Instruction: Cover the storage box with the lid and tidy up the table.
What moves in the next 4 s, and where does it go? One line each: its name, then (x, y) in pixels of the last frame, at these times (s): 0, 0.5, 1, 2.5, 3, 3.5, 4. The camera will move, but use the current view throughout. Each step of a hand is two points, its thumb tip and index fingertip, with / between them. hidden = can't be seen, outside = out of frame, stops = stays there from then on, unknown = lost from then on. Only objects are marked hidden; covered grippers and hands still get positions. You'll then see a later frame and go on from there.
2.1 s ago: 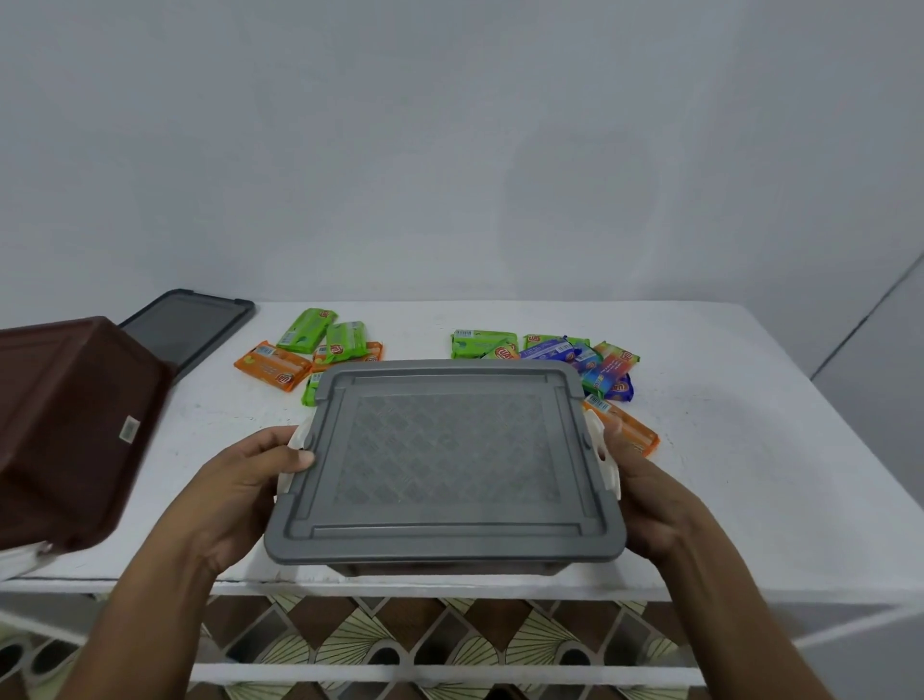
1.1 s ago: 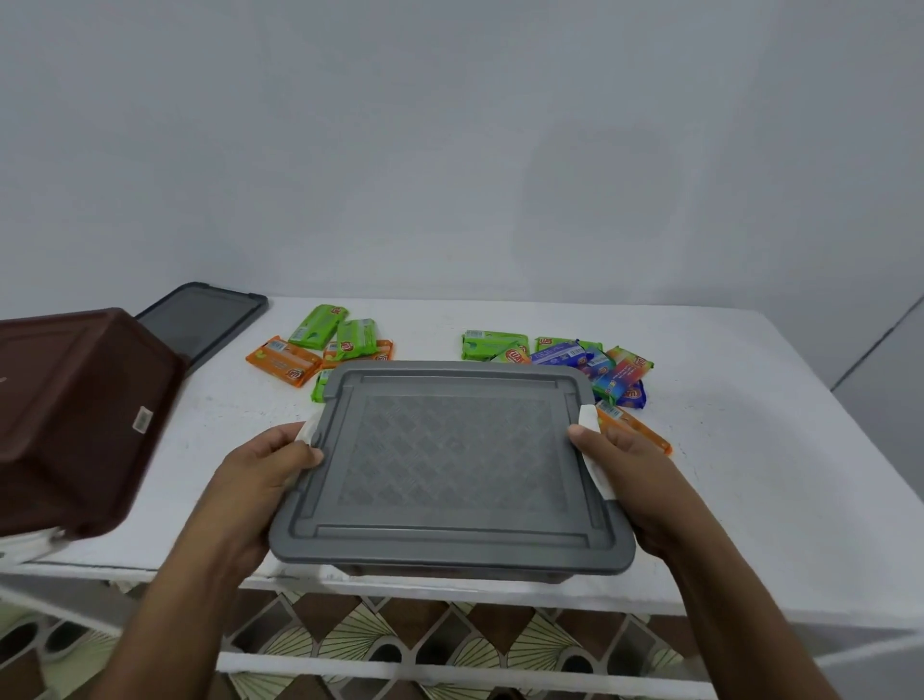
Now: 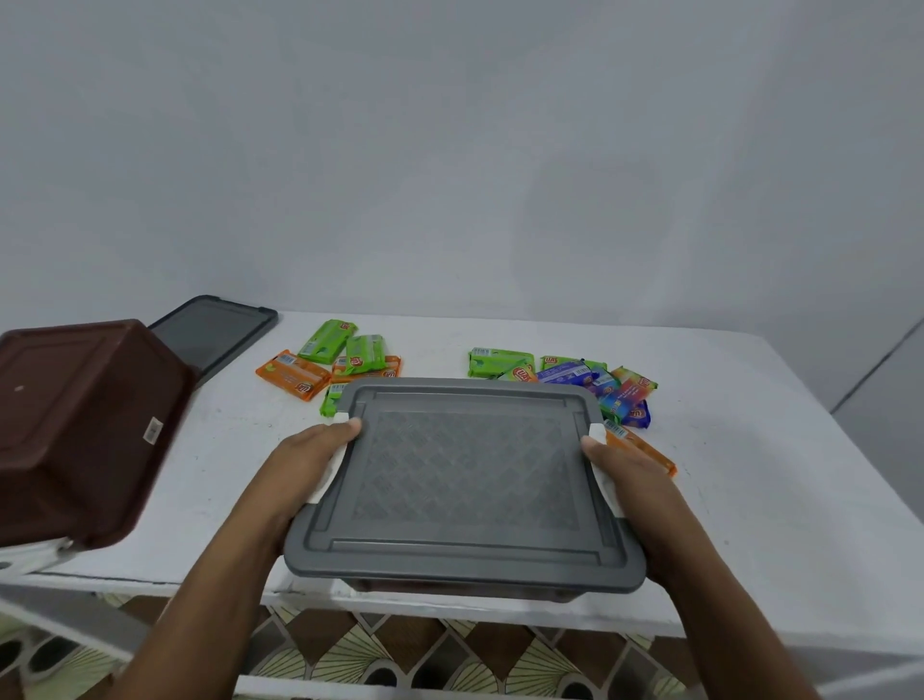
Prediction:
brown storage box with gray lid: (466, 486) (469, 489) (456, 342) (549, 288) (545, 302) stops
left hand: (357, 415)/(364, 429) (356, 417)/(369, 429) (340, 261)/(335, 283) (477, 247)/(475, 274) (475, 258)/(470, 284) stops
right hand: (585, 437)/(578, 448) (588, 430)/(584, 441) (595, 277)/(594, 308) (627, 254)/(614, 285) (620, 262)/(618, 294) stops

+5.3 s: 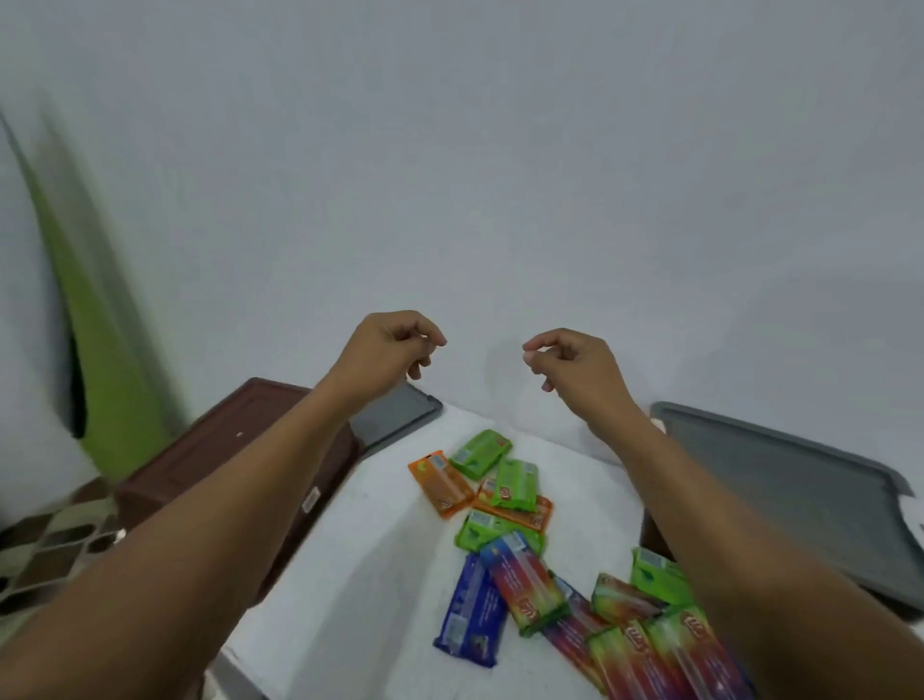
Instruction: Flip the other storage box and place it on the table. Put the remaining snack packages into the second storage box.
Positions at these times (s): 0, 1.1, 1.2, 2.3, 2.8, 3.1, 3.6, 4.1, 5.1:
open brown storage box: (238, 469) (317, 493) (315, 496) hidden hidden hidden outside (588, 697) outside
left hand: (423, 350)/(440, 350) (139, 513)/(117, 495) (134, 505)/(122, 513) unknown
right hand: (530, 359)/(526, 355) (277, 389)/(305, 394) (276, 390)/(300, 398) unknown

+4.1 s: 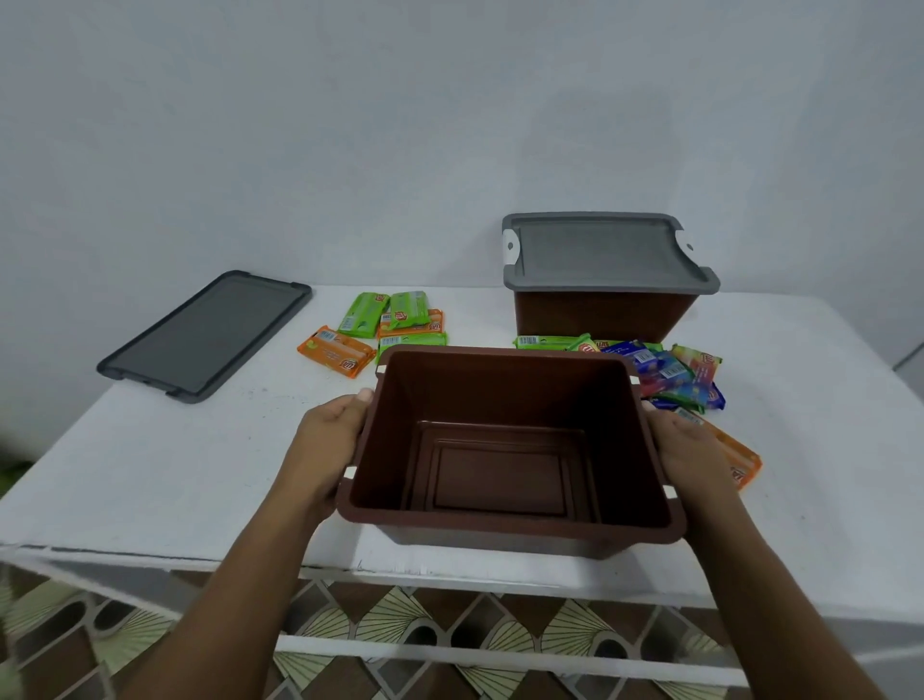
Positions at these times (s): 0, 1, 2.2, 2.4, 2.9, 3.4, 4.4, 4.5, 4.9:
open brown storage box: (508, 450) (513, 489) stops
rainbow snack package: (426, 359) (426, 359) (454, 354) (459, 323) (461, 274) (457, 370) (475, 470) (472, 470) (476, 449)
rainbow snack package: hidden hidden (513, 383) (519, 370) (556, 283) (581, 392) (532, 477) (532, 476) (548, 459)
left hand: (369, 388)/(388, 433) (346, 387)/(375, 418) (417, 362)/(454, 364) (451, 358)/(435, 335) (479, 303)/(484, 301) (467, 415)/(455, 373) (464, 489)/(484, 449) (468, 481)/(475, 461) (462, 489)/(483, 480)
right hand: (638, 404)/(629, 426) (667, 404)/(653, 428) (523, 385)/(509, 367) (513, 358)/(515, 350) (546, 236)/(524, 259) (547, 368)/(516, 336) (544, 480)/(522, 440) (545, 465)/(530, 454) (563, 515)/(549, 494)

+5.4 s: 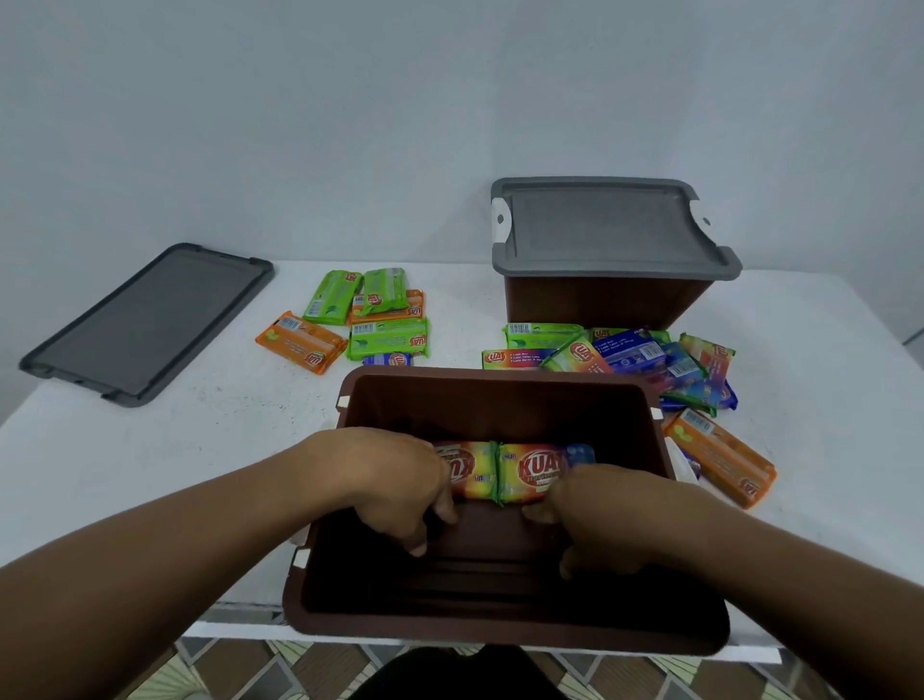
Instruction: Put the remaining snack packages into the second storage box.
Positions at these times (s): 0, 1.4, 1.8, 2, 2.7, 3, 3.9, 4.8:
rainbow snack package: (513, 359) (537, 366) (493, 313) (481, 309) (431, 430) (432, 494) (438, 553) (449, 578)
rainbow snack package: (579, 357) (581, 351) (617, 311) (606, 305) (559, 447) (527, 501) (540, 557) (561, 577)
left hand: (430, 541)/(465, 509) (529, 375)/(530, 347) (487, 312)/(513, 312) (511, 316)/(508, 307) (446, 421)/(466, 416) (443, 484)/(453, 477) (445, 527)/(465, 513) (432, 531)/(468, 537)
right hand: (563, 569)/(525, 515) (586, 371)/(596, 367) (585, 292)/(573, 309) (581, 264)/(556, 296) (545, 493)/(514, 415) (537, 558)/(502, 468) (551, 565)/(532, 523) (557, 538)/(531, 539)

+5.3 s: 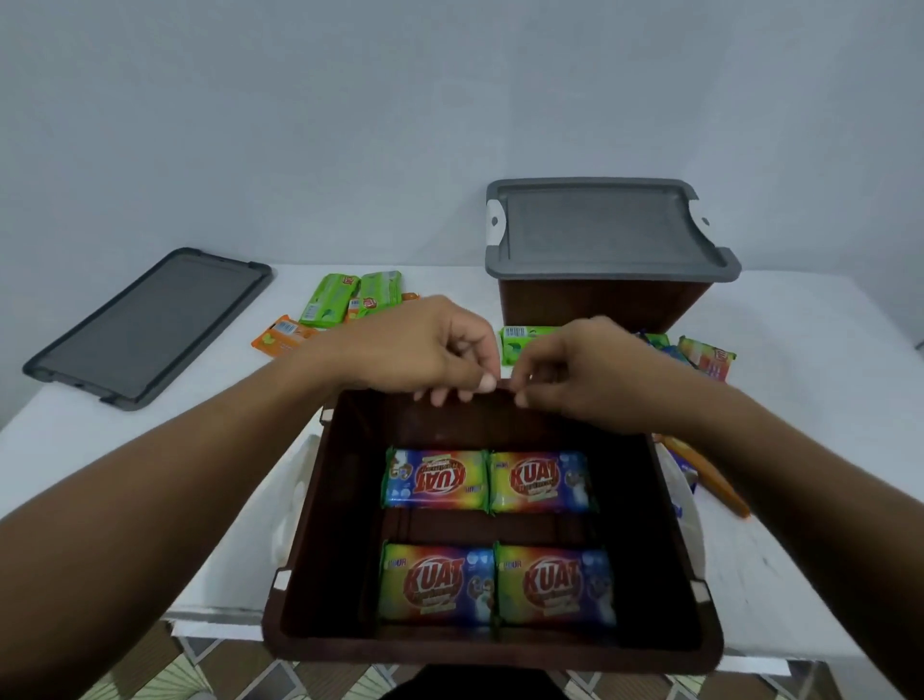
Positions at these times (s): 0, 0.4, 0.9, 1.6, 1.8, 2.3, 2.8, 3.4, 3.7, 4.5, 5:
rainbow snack package: hidden (472, 381) (480, 385) (444, 322) (445, 354) (435, 457) (448, 486) (440, 483) stops
rainbow snack package: (547, 375) (547, 375) (539, 377) (555, 310) (548, 332) (527, 467) (514, 493) (525, 490) (523, 484) (538, 476) (538, 476)
left hand: (490, 383)/(491, 381) (451, 380)/(468, 370) (456, 380)/(463, 383) (473, 323)/(469, 328) (447, 395)/(460, 358) (440, 508)/(462, 429) (433, 526)/(460, 446) (420, 505)/(426, 453) (421, 493)/(424, 459) (448, 359)/(462, 361) (421, 414)/(432, 415)
right hand: (516, 395)/(510, 396) (554, 386)/(530, 363) (544, 373)/(538, 374) (518, 325)/(528, 298) (528, 380)/(523, 299) (531, 505)/(509, 435) (530, 537)/(499, 460) (539, 519)/(520, 465) (539, 495)/(537, 473) (563, 349)/(560, 343) (546, 407)/(534, 413)

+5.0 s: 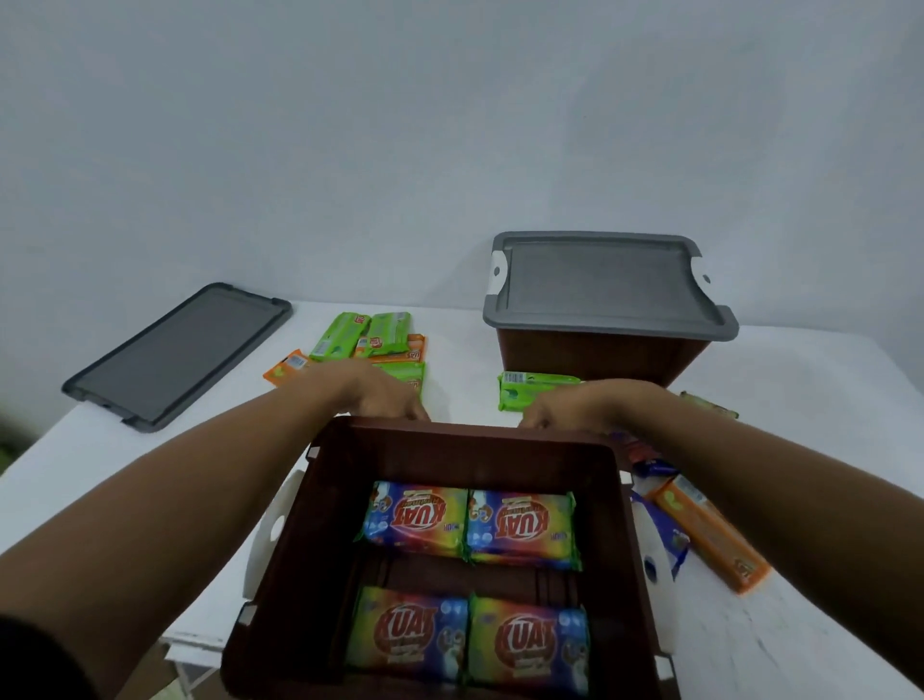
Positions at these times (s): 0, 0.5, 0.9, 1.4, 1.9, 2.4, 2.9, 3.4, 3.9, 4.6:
blue snack package: hidden hidden hidden (377, 400) (377, 374) (347, 475) (374, 569) (389, 615) (390, 624) (377, 638)
green snack package: (534, 388) (521, 391) (521, 383) (517, 371) (495, 374) (494, 482) (482, 588) (493, 632) (509, 651) (514, 655)
left hand: (410, 454)/(422, 456) (400, 433)/(395, 436) (376, 423)/(386, 427) (369, 432)/(373, 407) (380, 409)/(392, 337) (384, 482)/(378, 474) (400, 559)/(420, 533) (420, 604)/(433, 586) (398, 601)/(441, 581) (494, 449)/(490, 445)
right hand: (536, 455)/(524, 461) (538, 411)/(526, 376) (541, 399)/(536, 393) (523, 357)/(510, 357) (479, 417)/(498, 339) (481, 525)/(485, 438) (487, 635)/(474, 534) (489, 650)/(485, 584) (499, 643)/(484, 607) (556, 467)/(553, 467)

